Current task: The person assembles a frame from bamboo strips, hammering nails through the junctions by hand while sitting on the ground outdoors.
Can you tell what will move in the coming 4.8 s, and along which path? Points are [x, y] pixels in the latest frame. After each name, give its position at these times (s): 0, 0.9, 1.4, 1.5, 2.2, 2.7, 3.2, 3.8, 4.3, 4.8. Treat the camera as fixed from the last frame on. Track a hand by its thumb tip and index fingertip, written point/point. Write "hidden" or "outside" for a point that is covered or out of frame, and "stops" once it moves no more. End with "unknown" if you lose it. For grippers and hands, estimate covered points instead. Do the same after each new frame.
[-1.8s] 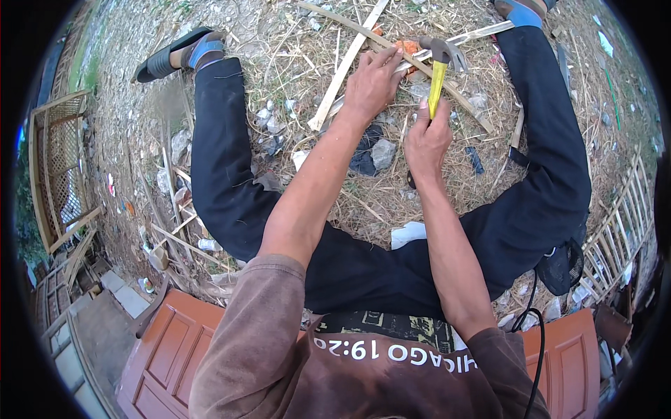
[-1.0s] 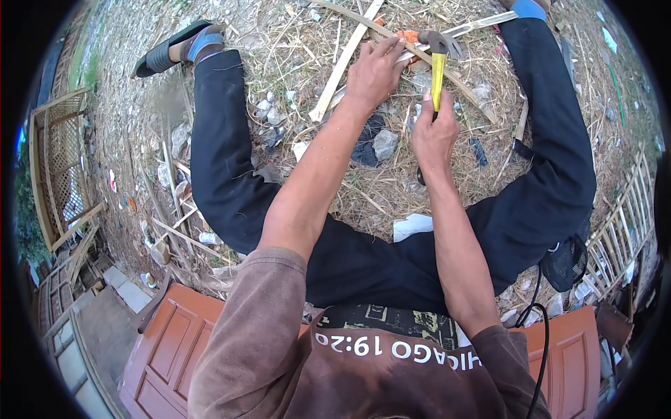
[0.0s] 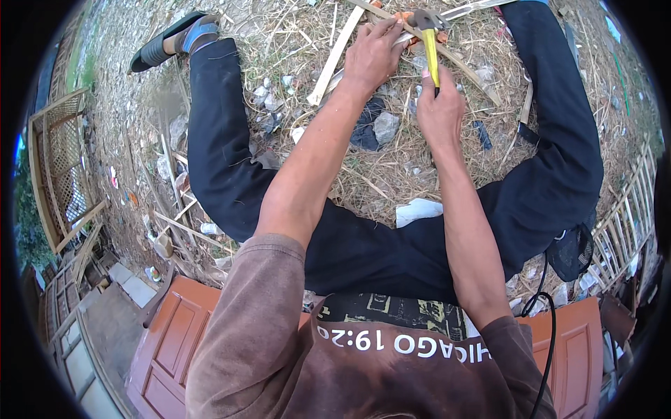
claw hammer with yellow and black handle: [434, 73] [439, 78] [433, 73] [425, 70] [426, 67] [455, 50] [444, 54] [459, 66] [453, 46] [443, 42]
A-shaped frame of crossed bamboo strips: [390, 18] [393, 24] [397, 29] [394, 29] [393, 35] [398, 36] [391, 25] [392, 19] stops
left hand: [402, 48]/[398, 28] [403, 47]/[400, 26] [404, 44]/[394, 13] [402, 42]/[384, 8] [403, 41]/[383, 10] [404, 43]/[377, 8] [398, 44]/[378, 9] [402, 49]/[392, 24] [401, 37]/[382, 14] [402, 36]/[384, 13]
right hand: [429, 71]/[434, 63] [426, 72]/[429, 65] [424, 71]/[428, 65] [422, 68]/[426, 63] [423, 64]/[426, 58] [441, 49]/[445, 40] [444, 52]/[452, 44] [457, 71]/[461, 61] [449, 53]/[451, 42] [441, 46]/[447, 37]

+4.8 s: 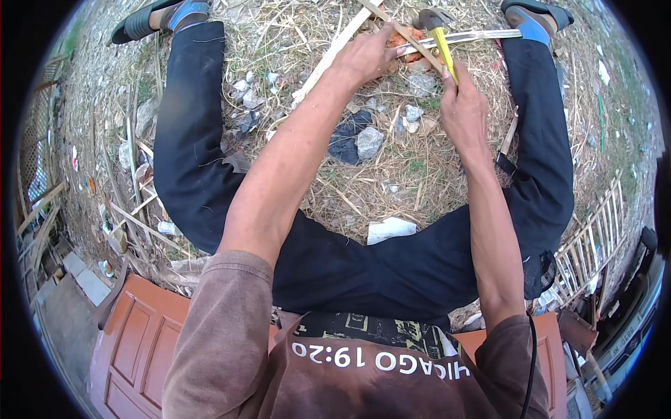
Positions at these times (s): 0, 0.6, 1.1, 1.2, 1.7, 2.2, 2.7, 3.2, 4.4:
claw hammer with yellow and black handle: [449, 66] [463, 65] [456, 69] [477, 52] [456, 68] [486, 69] [471, 73] [433, 80] [466, 67]
A-shaped frame of crossed bamboo strips: [396, 27] [403, 29] [401, 32] [403, 31] [401, 29] [392, 32] [378, 27] [375, 34] [388, 29]
left hand: [403, 50]/[390, 22] [402, 59]/[394, 30] [402, 50]/[392, 25] [400, 48]/[390, 23] [403, 48]/[392, 24] [389, 52]/[372, 40] [383, 58]/[369, 48] [384, 68]/[370, 36] [402, 66]/[388, 32]
right hand: [446, 69]/[453, 61] [455, 65]/[457, 52] [456, 70]/[460, 58] [468, 61]/[471, 48] [457, 72]/[459, 58] [477, 69]/[480, 64] [467, 77]/[471, 67] [435, 89]/[437, 73] [457, 82]/[462, 64]

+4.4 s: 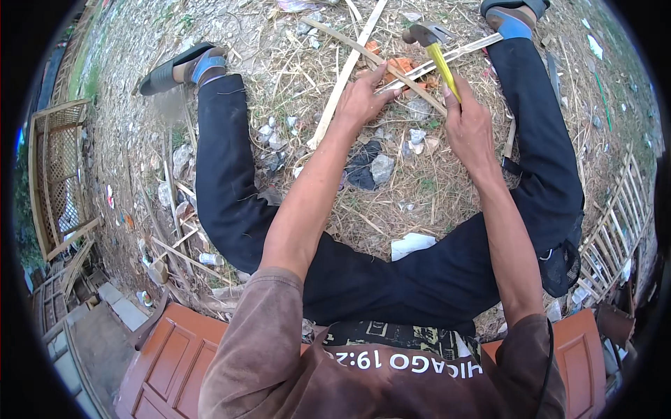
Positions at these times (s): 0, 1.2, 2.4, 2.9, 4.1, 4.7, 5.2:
claw hammer with yellow and black handle: [451, 84] [446, 89] [493, 100] [484, 101] [453, 75] [455, 126] [457, 127]
A-shaped frame of crossed bamboo strips: [382, 63] [385, 61] [365, 41] outside [301, 59] [338, 77] [352, 68]
left hand: [400, 94]/[382, 65] [406, 93]/[380, 58] [382, 73]/[359, 53] [254, 24]/[243, 11] [221, 67]/[209, 49] [278, 71]/[295, 53] [305, 55]/[322, 42]
right hand: [445, 100]/[448, 82] [438, 96]/[438, 83] [486, 98]/[483, 92] [477, 103]/[477, 96] [428, 82]/[436, 77] [434, 128]/[439, 134] [439, 124]/[447, 132]

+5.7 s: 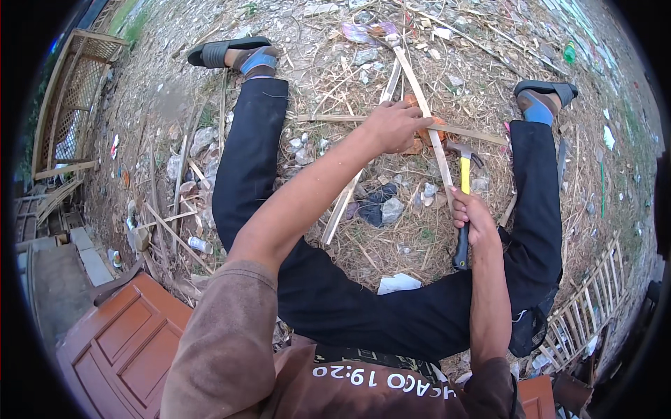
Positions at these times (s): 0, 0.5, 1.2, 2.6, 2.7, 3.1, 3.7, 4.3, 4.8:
claw hammer with yellow and black handle: [465, 193] [480, 200] [482, 192] [483, 194] [482, 194] [480, 193] [480, 201] [475, 203] [474, 203]
left hand: [411, 142]/[425, 124] [419, 146]/[434, 127] [210, 186]/[199, 175] [211, 197]/[188, 197] [213, 207]/[195, 201] [235, 255]/[226, 248] [232, 206]/[225, 199] stops
right hand: [451, 188]/[455, 194] [468, 196]/[463, 192] [475, 183]/[473, 184] [474, 186]/[469, 184] [474, 187]/[469, 185] [469, 187]/[467, 185] [470, 194]/[468, 195] [466, 195]/[465, 197] [465, 196]/[463, 196]

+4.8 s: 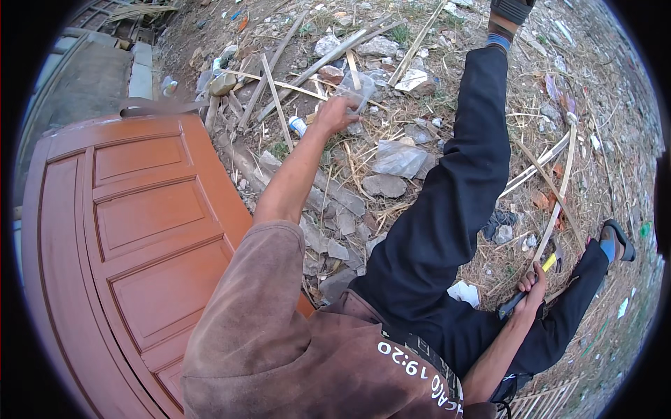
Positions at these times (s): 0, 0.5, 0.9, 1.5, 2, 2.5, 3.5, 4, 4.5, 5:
claw hammer with yellow and black handle: [539, 273] [538, 275] [538, 273] [546, 272] [548, 279] [553, 277] [564, 288] [556, 267] [556, 270] [562, 258]
single grey bamboo strip: [311, 71] [311, 71] [311, 71] [311, 71] [308, 72] [321, 63] [524, 179] [532, 163] [522, 177] [522, 180]
left hand: [362, 120]/[357, 108] [361, 121]/[353, 112] [361, 111]/[354, 105] [302, 110]/[295, 111] [298, 80]/[294, 69] [310, 74]/[304, 71] [509, 187]/[499, 169] [518, 166]/[511, 151] [509, 174]/[499, 163] [508, 180]/[499, 165]
right hand: [538, 264]/[536, 263] [538, 264]/[535, 263] [537, 263]/[534, 263] [547, 262]/[544, 262] [549, 270]/[545, 268] [552, 269]/[550, 266] [563, 280]/[560, 282] [555, 264]/[548, 265] [555, 265]/[548, 265] [561, 256]/[556, 257]

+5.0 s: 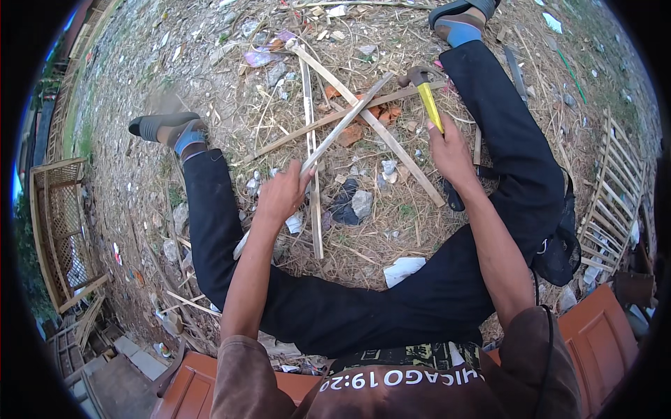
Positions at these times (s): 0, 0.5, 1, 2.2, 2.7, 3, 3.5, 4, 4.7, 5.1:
claw hammer with yellow and black handle: [436, 122] [420, 94] [423, 61] [415, 51] [418, 39] [419, 60] [458, 92] [493, 96] [491, 81] [476, 86]
single grey bamboo strip: [311, 160] [311, 163] [310, 163] [308, 161] [304, 161] [305, 157] [278, 139] [310, 157] [312, 153] [312, 165]
left hand: [311, 171]/[295, 174] [311, 171]/[296, 173] [310, 171]/[295, 173] [312, 169]/[294, 174] [308, 167]/[292, 172] [307, 162]/[292, 166] [264, 145]/[277, 177] [295, 169]/[293, 185] [292, 177]/[286, 185] [296, 191]/[298, 199]
right hand: [430, 124]/[432, 128] [417, 89]/[424, 95] [415, 69]/[423, 70] [409, 61]/[418, 64] [407, 54]/[410, 48] [412, 66]/[416, 62] [473, 100]/[457, 85] [516, 103]/[479, 87] [505, 82]/[476, 81] [510, 88]/[458, 81]

